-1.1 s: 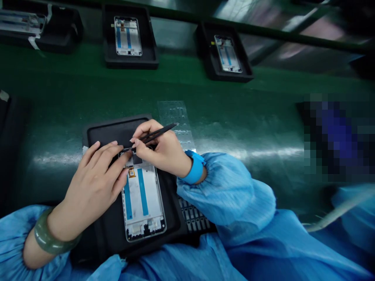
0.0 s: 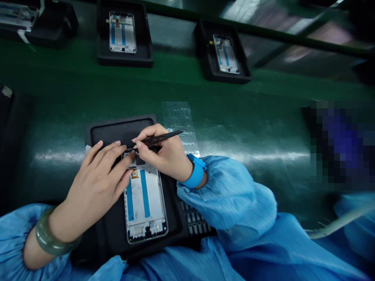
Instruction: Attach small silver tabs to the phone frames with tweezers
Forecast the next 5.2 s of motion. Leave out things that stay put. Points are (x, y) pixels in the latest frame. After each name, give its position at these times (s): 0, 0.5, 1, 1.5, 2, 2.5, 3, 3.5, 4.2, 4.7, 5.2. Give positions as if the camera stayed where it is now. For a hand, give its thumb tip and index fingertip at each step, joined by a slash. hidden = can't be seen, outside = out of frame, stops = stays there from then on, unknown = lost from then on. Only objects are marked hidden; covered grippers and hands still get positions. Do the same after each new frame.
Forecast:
black tweezers: (158, 140) (157, 140) (157, 143) (157, 141) (157, 147) (160, 141) (160, 142) (162, 141) (172, 133) (147, 117) (143, 92)
black tray with phone frame: (137, 189) (137, 189) (137, 189) (137, 189) (137, 189) (137, 189) (137, 189) (137, 189) (137, 189) (138, 189) (121, 158)
black tray with phone frame: (124, 33) (124, 33) (124, 33) (124, 33) (124, 33) (124, 33) (124, 33) (124, 33) (124, 33) (124, 33) (69, 7)
left hand: (127, 171)/(134, 154) (127, 171)/(134, 154) (129, 173)/(133, 155) (130, 173)/(133, 155) (130, 173)/(133, 155) (130, 174)/(134, 155) (130, 173)/(133, 154) (130, 174)/(134, 155) (130, 173)/(135, 156) (94, 85)/(90, 66) (77, 54)/(72, 51)
right hand: (138, 143)/(137, 142) (138, 144)/(137, 143) (137, 146)/(135, 144) (138, 144)/(137, 144) (142, 147)/(138, 146) (141, 144)/(139, 144) (142, 143)/(140, 141) (142, 144)/(139, 143) (150, 132)/(146, 135) (145, 122)/(141, 113) (142, 98)/(141, 94)

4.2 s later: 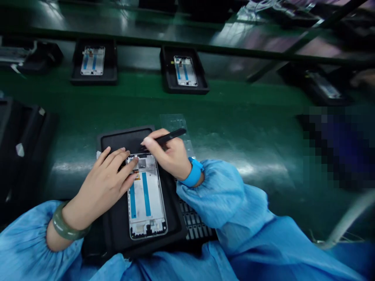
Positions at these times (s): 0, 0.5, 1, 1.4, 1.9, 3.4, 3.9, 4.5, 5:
black tweezers: (166, 138) (147, 127) (144, 108) (150, 72) (221, 78) (211, 154) (213, 152) (222, 157) (177, 140)
black tray with phone frame: (141, 192) (141, 192) (126, 163) (117, 88) (96, 66) stops
black tray with phone frame: (94, 62) (94, 62) (91, 57) (74, 27) (127, 129) (148, 198) stops
small silver tab: hidden hidden hidden hidden hidden (190, 170) (189, 168) (179, 173) (147, 160)
left hand: (133, 174)/(138, 160) (107, 104)/(104, 91) (95, 82)/(91, 80) (85, 68)/(76, 61) (114, 176)/(123, 163) (186, 195)/(187, 176) (188, 195)/(189, 177) (175, 176)/(174, 177) (134, 174)/(136, 160)
right hand: (148, 138)/(146, 141) (146, 131)/(143, 125) (143, 113)/(143, 109) (153, 81)/(154, 80) (218, 59)/(197, 89) (197, 156)/(198, 158) (196, 154)/(198, 154) (204, 161)/(198, 156) (156, 145)/(155, 145)

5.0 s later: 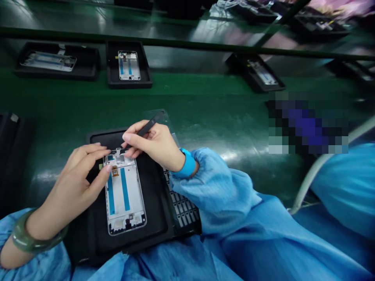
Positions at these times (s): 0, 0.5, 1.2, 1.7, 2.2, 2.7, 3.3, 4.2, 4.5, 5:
black tweezers: (142, 131) (131, 131) (130, 133) (130, 133) (130, 133) (129, 133) (138, 122) (129, 139) stops
right hand: (121, 138)/(125, 139) (113, 139)/(117, 138) (115, 139)/(117, 139) (115, 138)/(117, 139) (115, 138)/(117, 139) (115, 138)/(117, 139) (117, 126)/(122, 130) (116, 142)/(115, 141) stops

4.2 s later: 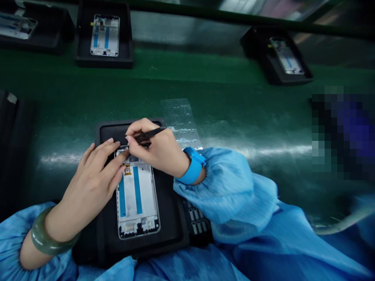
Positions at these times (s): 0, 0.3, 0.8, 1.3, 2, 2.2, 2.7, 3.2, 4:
black tweezers: (146, 136) (147, 135) (145, 136) (141, 138) (146, 131) (147, 129) (153, 131) (142, 158) (147, 134)
right hand: (130, 138)/(128, 138) (129, 137)/(128, 136) (127, 139)/(125, 137) (123, 141)/(122, 139) (129, 134)/(127, 133) (129, 135)/(128, 133) (129, 137)/(127, 137) (127, 149)/(120, 148) (126, 139)/(124, 138)

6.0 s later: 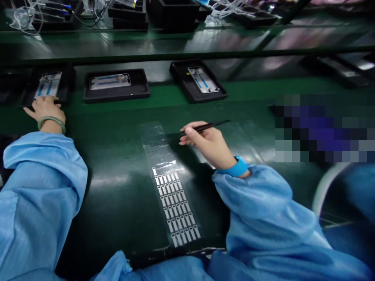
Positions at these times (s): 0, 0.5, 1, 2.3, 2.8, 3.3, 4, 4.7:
black tweezers: (204, 127) (180, 155) (171, 160) (131, 151) (104, 148) (111, 146) stops
black tray with phone frame: (50, 87) (76, 99) (105, 172) (119, 199) (123, 194) stops
small silver tab: (155, 171) (155, 171) (153, 172) (96, 176) (88, 172) (95, 172) stops
left hand: (64, 98)/(58, 101) (77, 129)/(77, 120) (125, 213)/(135, 200) (92, 183)/(94, 173) (88, 184)/(89, 177) (95, 187)/(94, 178) (96, 188)/(95, 177) (96, 188)/(100, 171)
right hand: (186, 125)/(184, 129) (164, 161)/(171, 159) (156, 165)/(164, 164) (113, 158)/(123, 154) (82, 160)/(96, 156) (93, 159)/(103, 154) stops

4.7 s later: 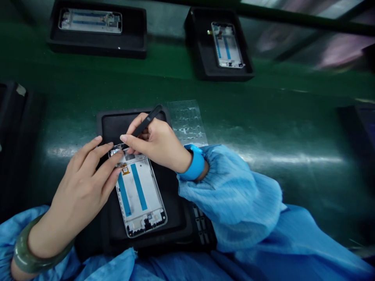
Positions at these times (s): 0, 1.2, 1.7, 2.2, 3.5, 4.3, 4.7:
black tweezers: (144, 126) (138, 140) (139, 135) (138, 139) (134, 136) (134, 135) (137, 128)
right hand: (120, 139)/(130, 136) (124, 142)/(119, 142) (123, 139)/(120, 138) (122, 142)/(117, 141) (119, 139)/(114, 138) (118, 140)/(114, 138) (119, 137)/(116, 132)

